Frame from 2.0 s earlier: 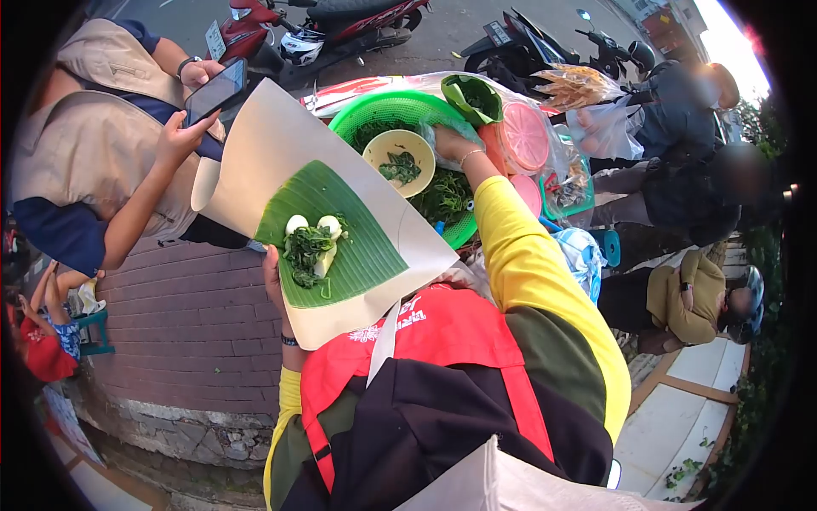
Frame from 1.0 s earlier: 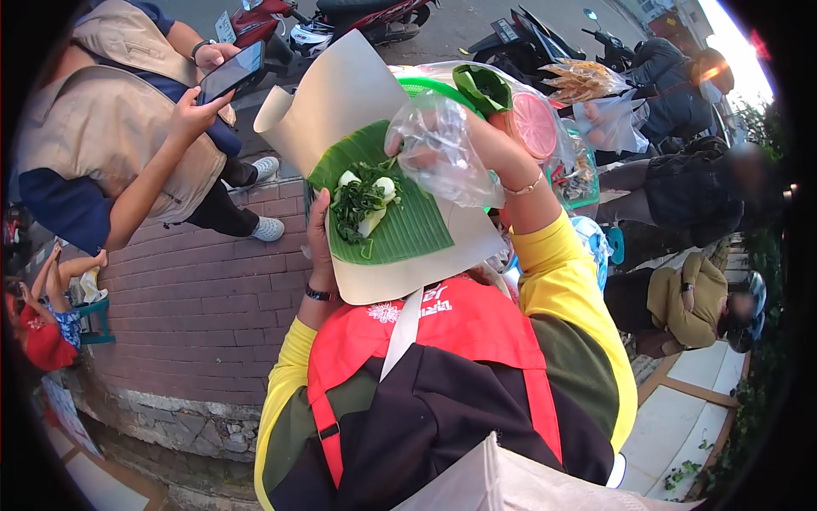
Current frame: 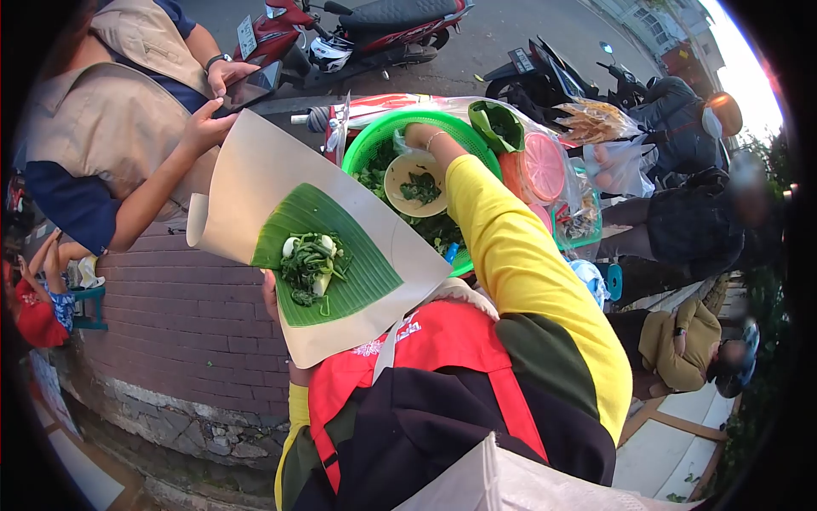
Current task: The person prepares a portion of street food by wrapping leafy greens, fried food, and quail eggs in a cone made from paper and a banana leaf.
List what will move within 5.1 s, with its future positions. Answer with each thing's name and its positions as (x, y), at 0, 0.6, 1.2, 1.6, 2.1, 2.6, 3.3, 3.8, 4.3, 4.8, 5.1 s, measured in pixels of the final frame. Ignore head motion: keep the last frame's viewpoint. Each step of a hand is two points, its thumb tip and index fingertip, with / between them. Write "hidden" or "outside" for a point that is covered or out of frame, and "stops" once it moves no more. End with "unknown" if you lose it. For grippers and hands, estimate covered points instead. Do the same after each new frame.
brown wrapping paper with banana leaf: hidden hidden (345, 220) (356, 221) (357, 215) (363, 215) (366, 218) hidden hidden hidden hidden
small beige bowl: (417, 184) (417, 184) (417, 184) (417, 184) (417, 184) (417, 184) (421, 180) (423, 177) (455, 162) stops
clear plastic bag: (403, 139) (443, 131) (401, 205) (516, 124) (522, 124) (525, 126) (417, 197) (459, 175) (424, 187) (406, 186) (415, 194)
right hand: (410, 146)/(410, 142) (426, 120)/(425, 121) (385, 216)/(374, 205) (507, 123)/(504, 120) (505, 122)/(502, 121) (526, 116)/(526, 117) (409, 209)/(394, 197) (451, 165)/(458, 166) (423, 187)/(419, 180) (403, 204)/(400, 190) (413, 193)/(415, 190)

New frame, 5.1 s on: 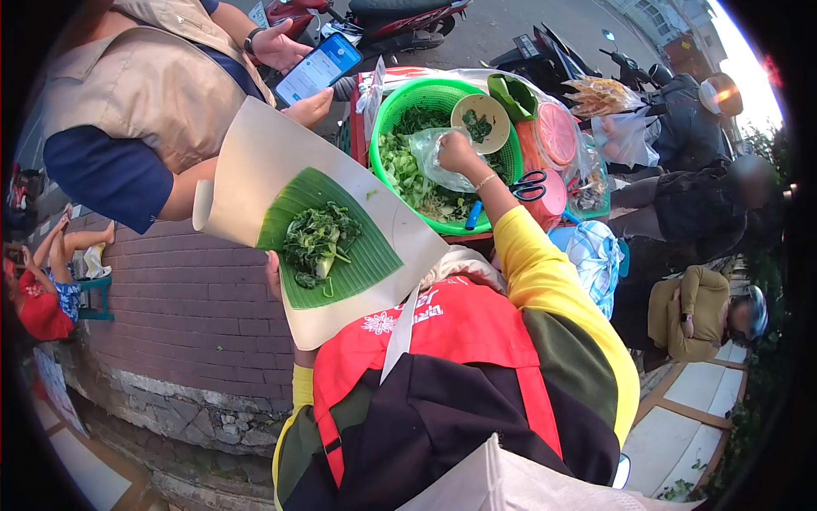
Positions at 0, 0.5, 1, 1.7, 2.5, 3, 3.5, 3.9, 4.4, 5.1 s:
brown wrapping paper with banana leaf: hidden (330, 221) (349, 214) (296, 256) (300, 254) (303, 253) (323, 228) (396, 177) (421, 158) (355, 169)
clear plastic bag: (440, 156) (466, 138) (411, 157) (458, 197) (458, 190) (454, 186) (491, 164) (519, 122) (506, 140) (480, 156)
handful of bean sprouts: hidden hidden hidden hidden hidden hidden (459, 160) (481, 138) (430, 163) (362, 171)
right hand: (440, 155)/(441, 153) (444, 134)/(447, 115) (407, 169)/(406, 153) (457, 210)/(450, 202) (440, 202)/(439, 201) (436, 196)/(436, 195) (466, 163)/(470, 160) (492, 132)/(491, 120) (480, 143)/(480, 121) (484, 164)/(484, 156)

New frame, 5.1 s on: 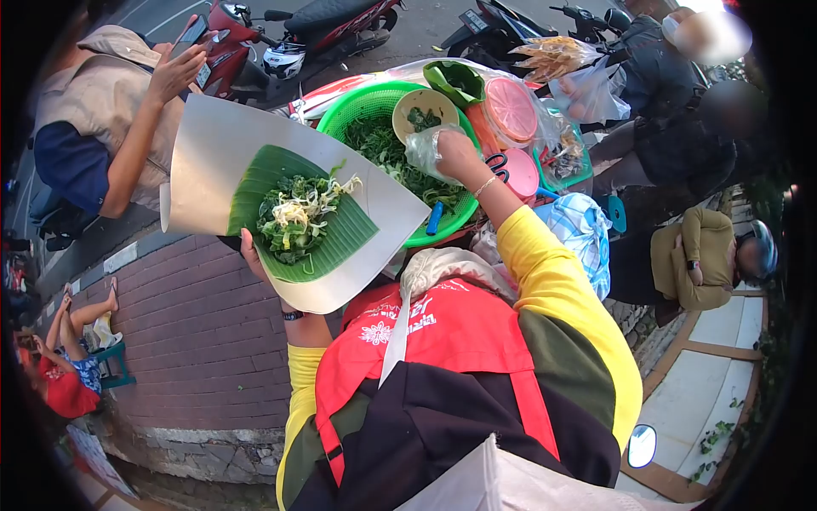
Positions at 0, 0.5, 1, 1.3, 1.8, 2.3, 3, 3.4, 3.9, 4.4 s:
brown wrapping paper with banana leaf: (296, 208) (275, 242) (278, 223) (366, 175) (419, 132) (426, 139) (418, 141) stops
small beige bowl: (424, 116) (399, 142) (393, 140) hidden hidden hidden hidden hidden hidden hidden
black-handled scissors: (495, 167) (495, 167) (495, 167) (511, 164) (544, 158) (458, 145) (453, 153) (449, 155) (447, 127) (455, 127)
clear plastic bag: (434, 152) (430, 166) (399, 137) (439, 133) hidden hidden hidden hidden hidden hidden
handful of bean sprouts: (304, 208) (281, 236) (282, 213) (376, 179) (429, 144) (434, 151) (431, 164) (432, 168) (427, 165) (425, 165)
left hand: (243, 231)/(275, 198) (226, 267)/(247, 234) (230, 236)/(260, 206) (285, 161)/(325, 150) (384, 114)/(403, 118) (393, 115)/(408, 117) (389, 115)/(398, 122) (389, 116)/(395, 123) (382, 121)/(388, 128) (384, 126)/(386, 126)
right hand: (438, 161)/(436, 152) (420, 178)/(421, 177) (399, 162)/(394, 163) (488, 175)/(487, 172) (563, 173)/(576, 163) (468, 159)/(473, 117) (463, 182)/(484, 146) (453, 170)/(467, 145) (455, 148)/(461, 112) (470, 145)/(479, 115)

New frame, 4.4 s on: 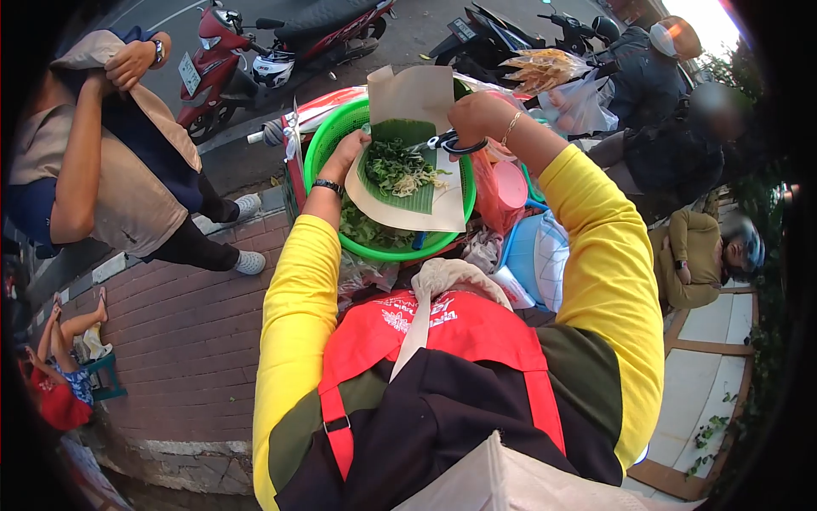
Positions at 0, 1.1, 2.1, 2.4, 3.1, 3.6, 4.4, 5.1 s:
brown wrapping paper with banana leaf: (405, 156) (405, 160) (403, 137) stops
black-handled scissors: (444, 143) (444, 147) (392, 250) (395, 288) (621, 276) (645, 267) (588, 163) (583, 184)
clear plastic bag: (368, 273) (368, 273) (348, 279) (361, 267) (575, 152) (547, 191) (546, 150) (540, 161)
left hand: (373, 141)/(374, 141) (370, 145)/(371, 143) (333, 292)/(334, 278) (387, 304)/(388, 297) (613, 169)/(616, 157) (571, 207)/(568, 200) (565, 157)/(561, 153) (557, 172)/(559, 165)
right hand: (460, 163)/(469, 132) (436, 168)/(464, 152) (384, 272)/(401, 267) (373, 315)/(386, 301) (604, 267)/(603, 267) (634, 258)/(631, 261) (588, 176)/(589, 176) (585, 192)/(584, 191)

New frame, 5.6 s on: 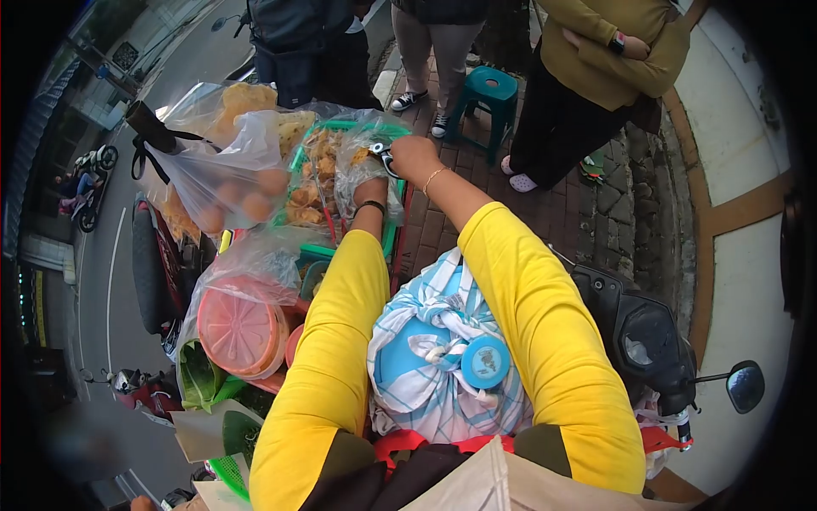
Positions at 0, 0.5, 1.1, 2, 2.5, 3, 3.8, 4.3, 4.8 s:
black-handled scissors: (382, 153) (378, 177) (365, 291) outside outside (290, 505) (284, 504) (286, 507) (289, 508)
clear plastic bag: (368, 179) (354, 207) outside outside outside (261, 501) outside (263, 510) outside
golden fried fritter: hidden hidden (162, 464) outside (243, 508) (261, 482) (249, 492) (249, 490) (246, 498)
left hand: (378, 174)/(375, 174) (369, 183)/(369, 176) (170, 491)/(166, 469) outside/(258, 510) outside/(247, 510) (253, 491)/(255, 482) (246, 503)/(250, 492) (245, 498)/(248, 490) (250, 509)/(258, 500)
right hand: (396, 161)/(401, 157) (438, 159)/(437, 147) (368, 345)/(399, 315) outside outside/(315, 499) outside/(321, 506) outside/(315, 507) outside/(324, 506) outside/(318, 507)

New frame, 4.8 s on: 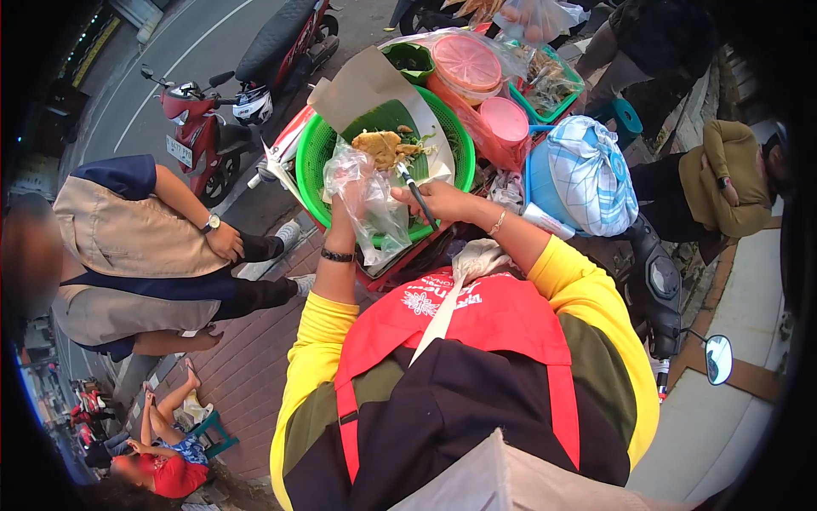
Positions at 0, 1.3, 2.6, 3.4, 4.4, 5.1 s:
black-handled scissors: (411, 185) (414, 184) (410, 186) (409, 165) hidden hidden
clear plastic bag: (364, 198) (340, 186) (351, 184) (351, 172) (379, 270) (384, 247)
left hand: (368, 159)/(377, 163) (367, 161)/(363, 159) (371, 158)/(366, 164) (348, 147)/(359, 141) (404, 281)/(399, 282) (407, 262)/(406, 258)
right hand: (396, 195)/(418, 216) (400, 198)/(422, 208) (401, 196)/(421, 216) (394, 166)/(412, 197) (468, 144)/(468, 145) (465, 141)/(464, 139)

